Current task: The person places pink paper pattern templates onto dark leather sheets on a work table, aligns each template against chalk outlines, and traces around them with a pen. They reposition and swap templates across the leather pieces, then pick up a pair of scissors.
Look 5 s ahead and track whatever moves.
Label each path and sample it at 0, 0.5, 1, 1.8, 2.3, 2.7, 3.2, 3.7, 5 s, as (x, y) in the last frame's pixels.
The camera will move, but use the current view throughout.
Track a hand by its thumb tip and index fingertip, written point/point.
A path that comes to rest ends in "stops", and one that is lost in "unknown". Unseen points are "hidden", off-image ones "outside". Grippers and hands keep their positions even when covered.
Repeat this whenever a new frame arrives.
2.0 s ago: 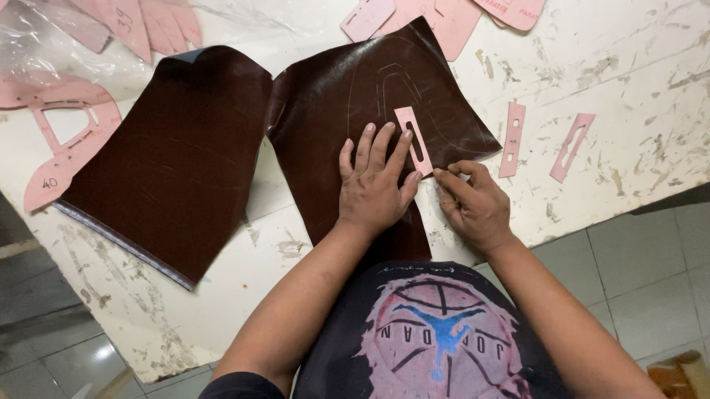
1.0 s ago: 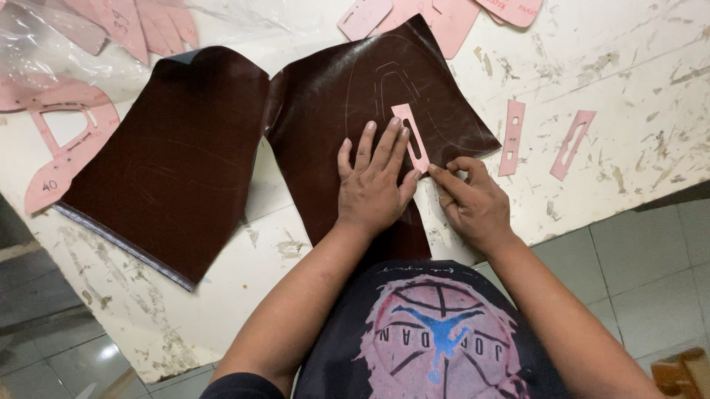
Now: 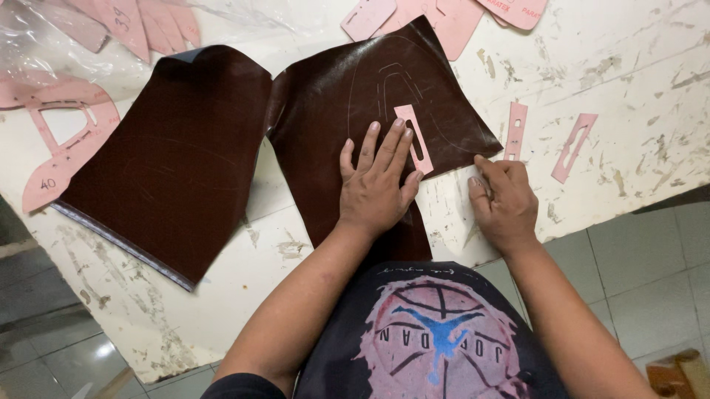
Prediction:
pink strip template with small holes: (515, 139) (515, 139) (515, 139) (515, 139) (515, 139) (515, 139) (515, 139) (515, 139) (534, 117)
thin gold pen: (487, 186) (483, 186) (484, 184) (486, 158) (486, 159) (489, 156) (487, 156) (487, 154) (513, 138)
left hand: (418, 175)/(405, 132) (416, 174)/(402, 132) (416, 173)/(404, 131) (413, 167)/(402, 126) (413, 168)/(404, 121) stops
right hand: (474, 181)/(478, 160) (474, 178)/(475, 158) (474, 178)/(476, 158) (476, 154)/(480, 135) (476, 159)/(481, 135) (478, 157)/(493, 130) (475, 156)/(492, 130) (474, 154)/(491, 130) (506, 135)/(500, 128)

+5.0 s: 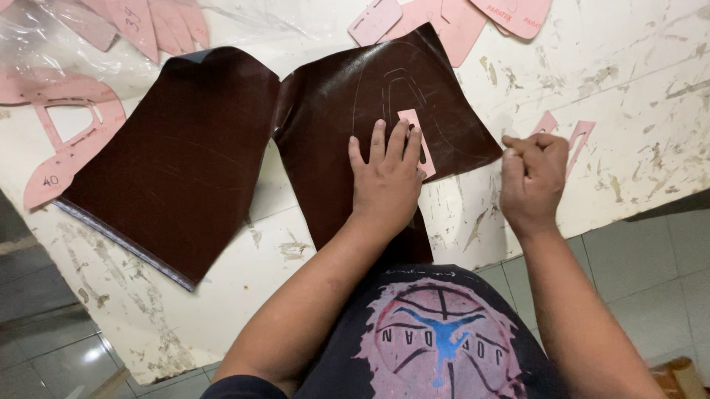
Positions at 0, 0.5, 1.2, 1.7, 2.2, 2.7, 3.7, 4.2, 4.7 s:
thin gold pen: (517, 152) (444, 104) (429, 103) (434, 108) (445, 175) (451, 184) (428, 167) (419, 139) (418, 126)
left hand: (420, 176)/(413, 130) (421, 173)/(414, 128) (420, 171)/(413, 125) (418, 172)/(411, 127) (415, 178)/(409, 130) (414, 168)/(412, 154) (416, 175)/(406, 146) (417, 171)/(394, 113) (415, 174)/(401, 133)
right hand: (510, 148)/(504, 142) (439, 106)/(433, 102) (415, 103)/(411, 100) (423, 107)/(425, 103) (439, 177)/(439, 169) (438, 185)/(440, 177) (425, 169)/(425, 163) (409, 138)/(408, 131) (408, 126)/(407, 123)

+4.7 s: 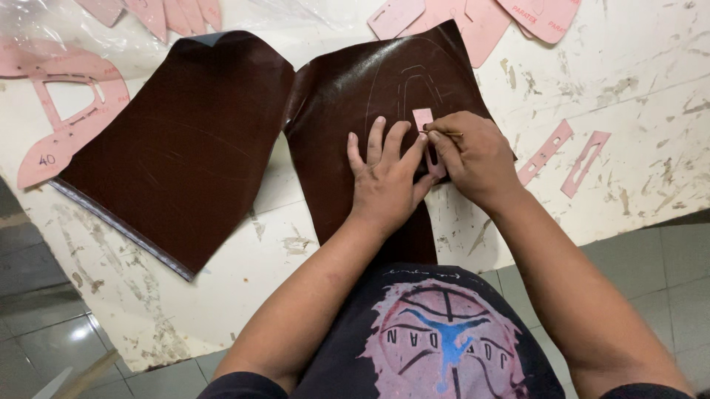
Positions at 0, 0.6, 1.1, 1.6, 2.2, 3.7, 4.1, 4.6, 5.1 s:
dark brown leather sheet: (295, 104) (295, 104) (295, 104) (295, 104) (295, 104) (296, 137) (292, 164) (295, 163) (219, 208)
pink strip template with long slot: (429, 144) (429, 144) (429, 144) (429, 144) (429, 144) (474, 183) (485, 180) (509, 171) (299, 267)
thin gold pen: (444, 133) (443, 113) (448, 126) (448, 170) (437, 138) hidden hidden hidden hidden
left hand: (434, 180)/(423, 138) (433, 179)/(421, 135) (432, 181)/(419, 139) (433, 177)/(417, 140) (433, 175)/(416, 136) (241, 285)/(204, 268) (192, 312)/(155, 291) (181, 315)/(160, 291) (70, 327)/(51, 299)
right hand: (433, 132)/(433, 129) (429, 112)/(426, 107) (439, 125)/(438, 122) (439, 171)/(444, 165) (432, 143)/(430, 136) (466, 223)/(483, 192) (480, 219)/(501, 188) (505, 205)/(523, 198) (271, 314)/(282, 302)

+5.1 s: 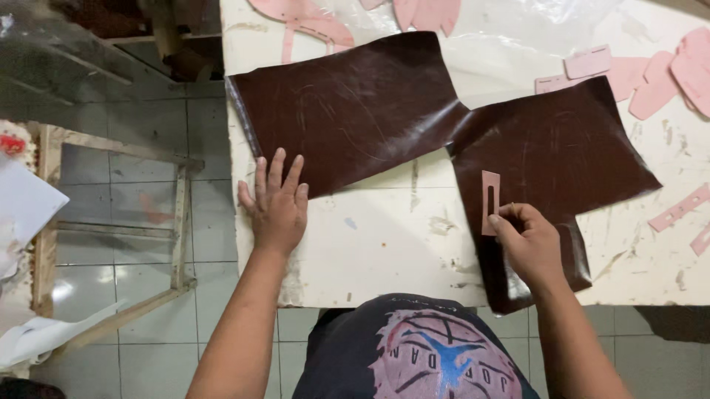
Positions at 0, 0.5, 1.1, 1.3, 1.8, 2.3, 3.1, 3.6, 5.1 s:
pink strip template with long slot: (490, 203) (340, 151) (321, 140) stops
thin gold pen: hidden (355, 148) hidden hidden hidden hidden (325, 128) (309, 98) (323, 162)
left hand: (304, 188)/(299, 161) (297, 177)/(297, 155) (310, 165)/(301, 134) (311, 168)/(302, 136) (311, 167)/(302, 137) (313, 168)/(302, 134) (315, 163)/(308, 133) (300, 158)/(309, 138) (311, 165)/(306, 140)
right hand: (496, 217)/(498, 214) (344, 159)/(353, 150) (330, 161)/(321, 137) (333, 161)/(319, 139) (328, 162)/(319, 139) (326, 160)/(318, 138) (320, 130)/(317, 126) (302, 100)/(303, 98) (326, 168)/(325, 162)

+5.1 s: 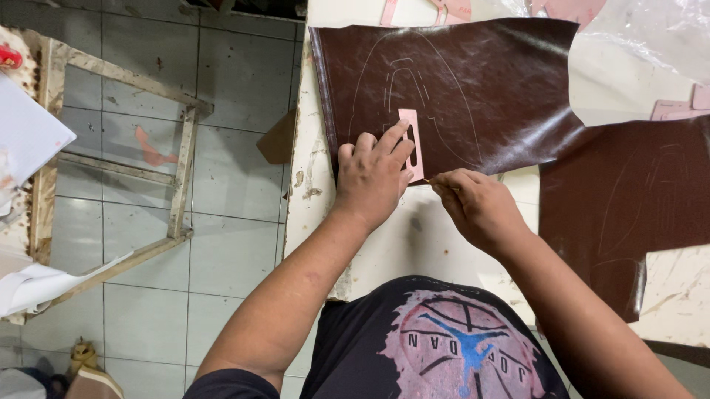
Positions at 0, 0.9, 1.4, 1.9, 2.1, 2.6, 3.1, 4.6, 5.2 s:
dark brown leather sheet: (565, 144) (565, 144) (565, 144) (565, 144) (565, 144) (565, 144) (565, 144) (565, 144) (544, 145)
pink strip template with long slot: (412, 145) (412, 145) (412, 145) (412, 145) (412, 145) (412, 145) (412, 145) (410, 148) (413, 221)
thin gold pen: (435, 183) (427, 180) (423, 161) (425, 128) (422, 126) (427, 116) (427, 149) (446, 175) hidden
left hand: (409, 176)/(409, 147) (409, 168)/(409, 147) (415, 184)/(409, 119) (409, 183)/(409, 142) (411, 182)/(409, 142) (410, 181)/(403, 148) (411, 183)/(401, 155) (414, 190)/(405, 153) (414, 273)/(421, 239)
right hand: (437, 190)/(437, 182) (425, 188)/(425, 179) (419, 168)/(419, 161) (423, 134)/(426, 127) (415, 133)/(415, 126) (427, 116)/(431, 113) (424, 157)/(426, 152) (452, 164)/(455, 162) (576, 328)/(596, 323)

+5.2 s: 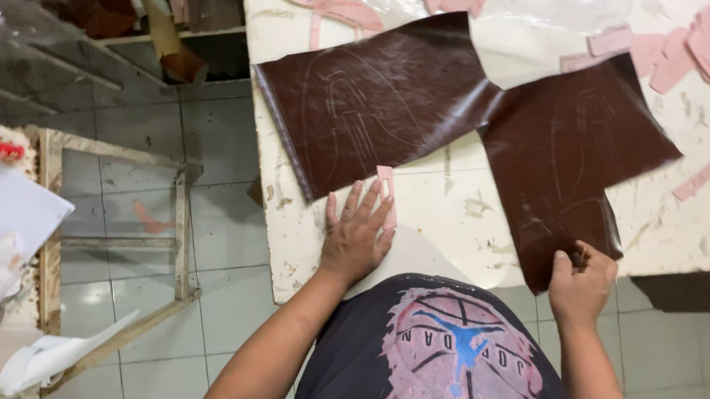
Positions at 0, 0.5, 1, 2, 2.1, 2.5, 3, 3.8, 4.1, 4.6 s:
dark brown leather sheet: (490, 109) (497, 111) (534, 121) (618, 129) (613, 129) (602, 138) (599, 139) (597, 141) (608, 145) (617, 148)
pink strip template with long slot: (387, 197) (398, 203) (419, 203) stops
pink strip template with small holes: hidden (704, 180) (704, 180) outside outside outside outside outside outside (677, 195)
left hand: (390, 231)/(389, 198) (415, 241)/(415, 208) (571, 289)/(572, 256) (636, 277)/(657, 241) (635, 277)/(637, 237) (629, 287)/(590, 247) (621, 286)/(590, 256) (602, 286)/(581, 259) (615, 292)/(589, 264) (598, 292)/(575, 266)
right hand: (560, 253)/(578, 245) (607, 272)/(625, 270) (667, 270)/(677, 255) outside outside outside outside outside outside outside

